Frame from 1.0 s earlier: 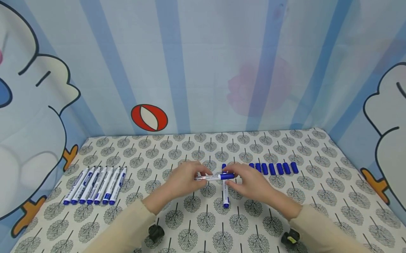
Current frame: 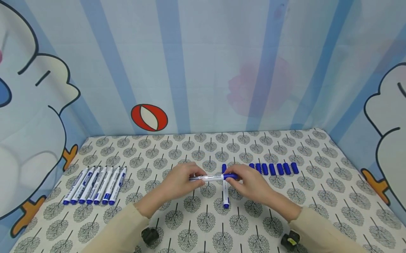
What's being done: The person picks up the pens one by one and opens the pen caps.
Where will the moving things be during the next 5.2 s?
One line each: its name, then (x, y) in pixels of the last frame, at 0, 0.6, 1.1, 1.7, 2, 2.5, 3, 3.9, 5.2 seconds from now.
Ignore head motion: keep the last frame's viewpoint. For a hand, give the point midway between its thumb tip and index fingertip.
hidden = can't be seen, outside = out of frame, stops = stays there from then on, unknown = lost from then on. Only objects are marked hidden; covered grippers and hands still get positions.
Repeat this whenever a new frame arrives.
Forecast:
white marker pen: (209, 178) (209, 179) (176, 173) (170, 173) (165, 172) (154, 170) (144, 171) (133, 178) (127, 181)
blue pen cap: (230, 176) (231, 177) (247, 173) (265, 168) (266, 168) (269, 167) (271, 167) stops
left hand: (205, 177) (204, 177) (177, 171) (167, 173) (163, 172) (154, 172) (145, 173) (136, 184) (129, 185)

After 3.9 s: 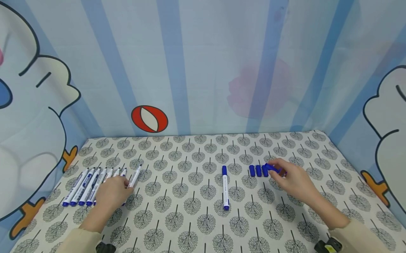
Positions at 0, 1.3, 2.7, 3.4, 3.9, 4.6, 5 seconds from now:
white marker pen: (133, 180) (127, 183) hidden (125, 187) stops
blue pen cap: (273, 168) (274, 168) (278, 168) (288, 163) (295, 161) (301, 161) (302, 164)
left hand: (135, 186) (129, 186) (157, 172) (180, 174) (197, 175) (216, 178) (221, 180)
right hand: (263, 166) (265, 166) (269, 165) (279, 161) (286, 160) (293, 161) (295, 165)

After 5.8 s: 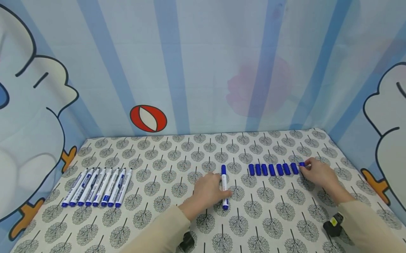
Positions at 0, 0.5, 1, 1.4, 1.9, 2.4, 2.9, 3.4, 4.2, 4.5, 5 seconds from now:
white marker pen: (225, 188) (222, 188) (220, 188) (219, 183) (214, 180) (212, 180) (212, 180) (211, 183) (210, 182) (209, 181) (205, 177)
blue pen cap: (223, 169) (224, 170) (225, 170) (229, 171) (227, 170) (226, 172) (227, 177) (228, 181) (228, 180) (227, 178) (227, 176)
left hand: (224, 187) (222, 186) (220, 184) (218, 182) (214, 178) (209, 179) (207, 179) (205, 180) (204, 179) (202, 178) (200, 176)
right hand: (296, 164) (294, 163) (296, 160) (294, 155) (280, 154) (262, 159) (246, 163) (231, 169) (220, 176) stops

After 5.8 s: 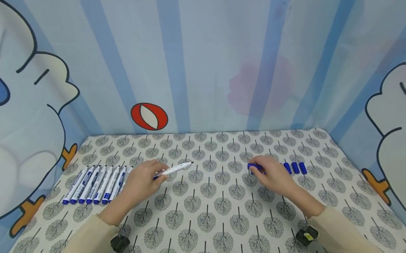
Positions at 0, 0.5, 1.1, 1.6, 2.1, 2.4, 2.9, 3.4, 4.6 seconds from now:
white marker pen: (173, 169) (163, 167) (152, 167) (142, 170) (139, 176) (139, 178) (137, 181) (135, 182) (133, 182)
blue pen cap: (255, 167) (259, 166) (263, 166) (268, 167) (270, 166) (273, 165) (277, 165) (282, 163) (307, 157)
left hand: (170, 171) (162, 169) (152, 170) (146, 172) (144, 178) (143, 180) (141, 180) (139, 182) (137, 183)
right hand: (246, 164) (251, 163) (255, 164) (257, 165) (261, 164) (264, 163) (269, 162) (276, 162) (296, 154)

